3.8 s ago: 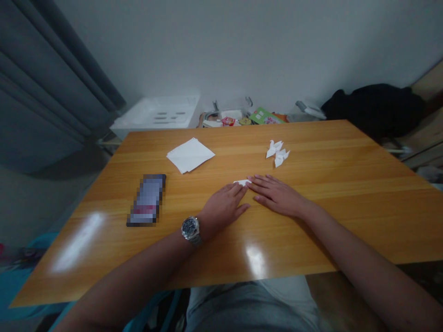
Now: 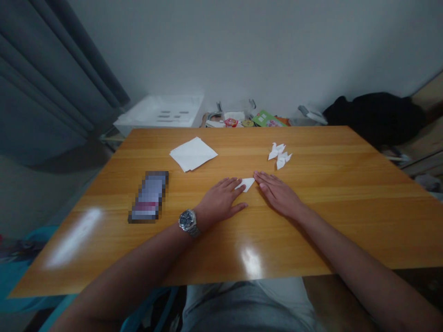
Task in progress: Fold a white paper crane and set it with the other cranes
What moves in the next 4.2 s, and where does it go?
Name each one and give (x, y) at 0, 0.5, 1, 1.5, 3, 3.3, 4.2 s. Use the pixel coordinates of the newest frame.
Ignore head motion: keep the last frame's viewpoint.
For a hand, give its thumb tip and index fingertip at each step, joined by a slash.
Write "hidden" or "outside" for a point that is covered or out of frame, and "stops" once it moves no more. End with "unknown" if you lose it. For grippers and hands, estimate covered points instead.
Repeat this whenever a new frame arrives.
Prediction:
left hand: (247, 206)/(246, 187) (248, 206)/(248, 188) (248, 206)/(248, 189) (241, 200)/(241, 182) (242, 198)/(244, 188) (239, 189)/(238, 180) (241, 186)/(239, 182)
right hand: (260, 186)/(253, 176) (259, 187)/(252, 176) (257, 189)/(252, 177) (257, 193)/(250, 185) (247, 185)/(245, 178) (247, 185)/(246, 180) (248, 183)/(249, 179)

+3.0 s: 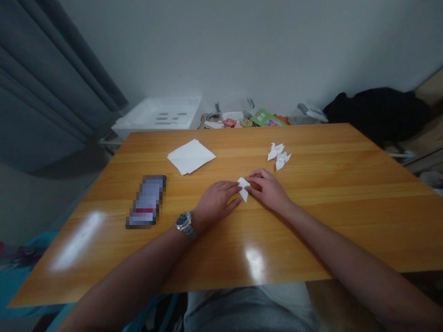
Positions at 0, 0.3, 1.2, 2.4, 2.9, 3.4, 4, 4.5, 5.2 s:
left hand: (242, 200)/(243, 190) (239, 191)/(238, 182) (241, 189)/(239, 184) (243, 190)/(241, 185) (244, 191)/(241, 184) (241, 185)/(242, 183) (241, 188)/(238, 183) (243, 190)/(240, 185) (244, 190)/(241, 188)
right hand: (247, 187)/(244, 180) (247, 187)/(245, 182) (247, 185)/(248, 180) (247, 184)/(251, 189) (247, 184)/(250, 187) (247, 186)/(244, 185) (248, 185)/(251, 179) (247, 186)/(250, 188) (246, 188)/(246, 190)

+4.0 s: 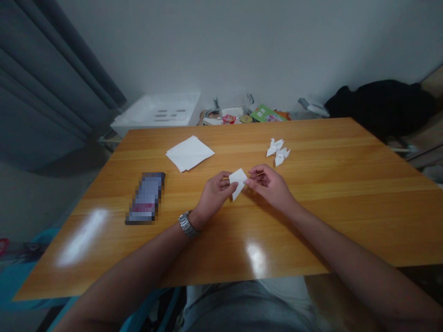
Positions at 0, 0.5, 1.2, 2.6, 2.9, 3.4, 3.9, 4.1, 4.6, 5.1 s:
partly folded white origami paper: (238, 183) (239, 184) (239, 188) (240, 192) (240, 191) (240, 191) stops
right hand: (246, 182)/(250, 175) (246, 182)/(248, 184) (244, 185)/(244, 186) (244, 184)/(246, 185) stops

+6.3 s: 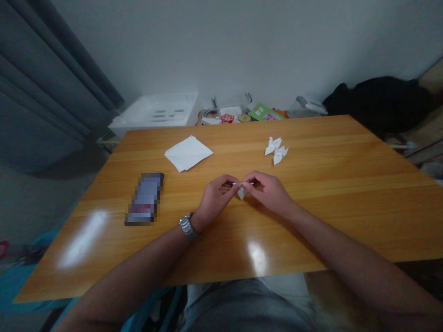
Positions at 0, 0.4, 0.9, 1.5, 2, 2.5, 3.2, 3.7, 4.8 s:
right hand: (244, 185)/(244, 187) (246, 182)/(245, 183) (244, 185)/(244, 188) (242, 185)/(241, 188) (242, 184)/(240, 185) (243, 182)/(243, 188) (243, 184)/(242, 184) (243, 186)/(243, 183) (242, 193)/(239, 184)

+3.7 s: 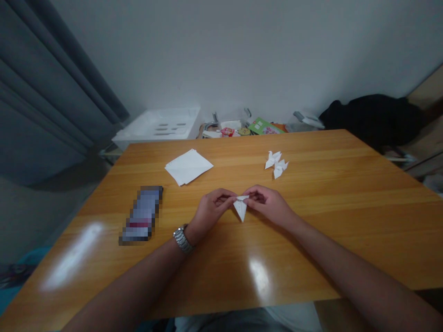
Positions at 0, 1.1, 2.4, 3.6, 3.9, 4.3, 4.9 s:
left hand: (237, 198)/(236, 199) (237, 204)/(240, 196) (233, 205)/(237, 198) (234, 206)/(241, 202) (238, 210)/(243, 210) (239, 219)/(244, 212) (240, 215)/(241, 215)
right hand: (244, 201)/(244, 197) (244, 208)/(240, 198) (248, 201)/(248, 202) (250, 206)/(244, 207) stops

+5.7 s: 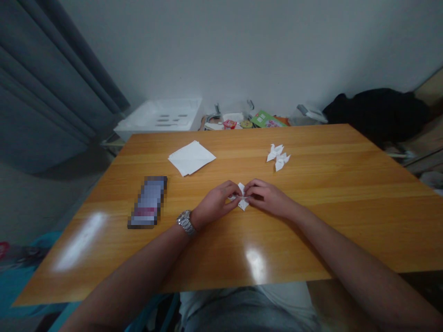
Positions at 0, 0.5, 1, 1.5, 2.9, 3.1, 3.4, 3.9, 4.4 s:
partly folded white origami paper: (242, 196) (242, 197) (244, 197) (242, 196) (241, 183) (241, 182) (241, 184) (242, 188) (243, 191)
left hand: (240, 199)/(242, 198) (241, 202)/(243, 191) (239, 198)/(243, 192) (238, 196)/(240, 192) (239, 179)/(240, 172) (239, 178)/(243, 171) (240, 179)/(241, 177) (237, 187)/(240, 181) (240, 188)/(240, 183)
right hand: (247, 199)/(245, 201) (248, 198)/(245, 200) (248, 197)/(244, 194) (249, 194)/(244, 194) (245, 188)/(247, 184) (245, 189)/(246, 183) (245, 189)/(247, 184) (245, 192)/(244, 185) (246, 192)/(242, 182)

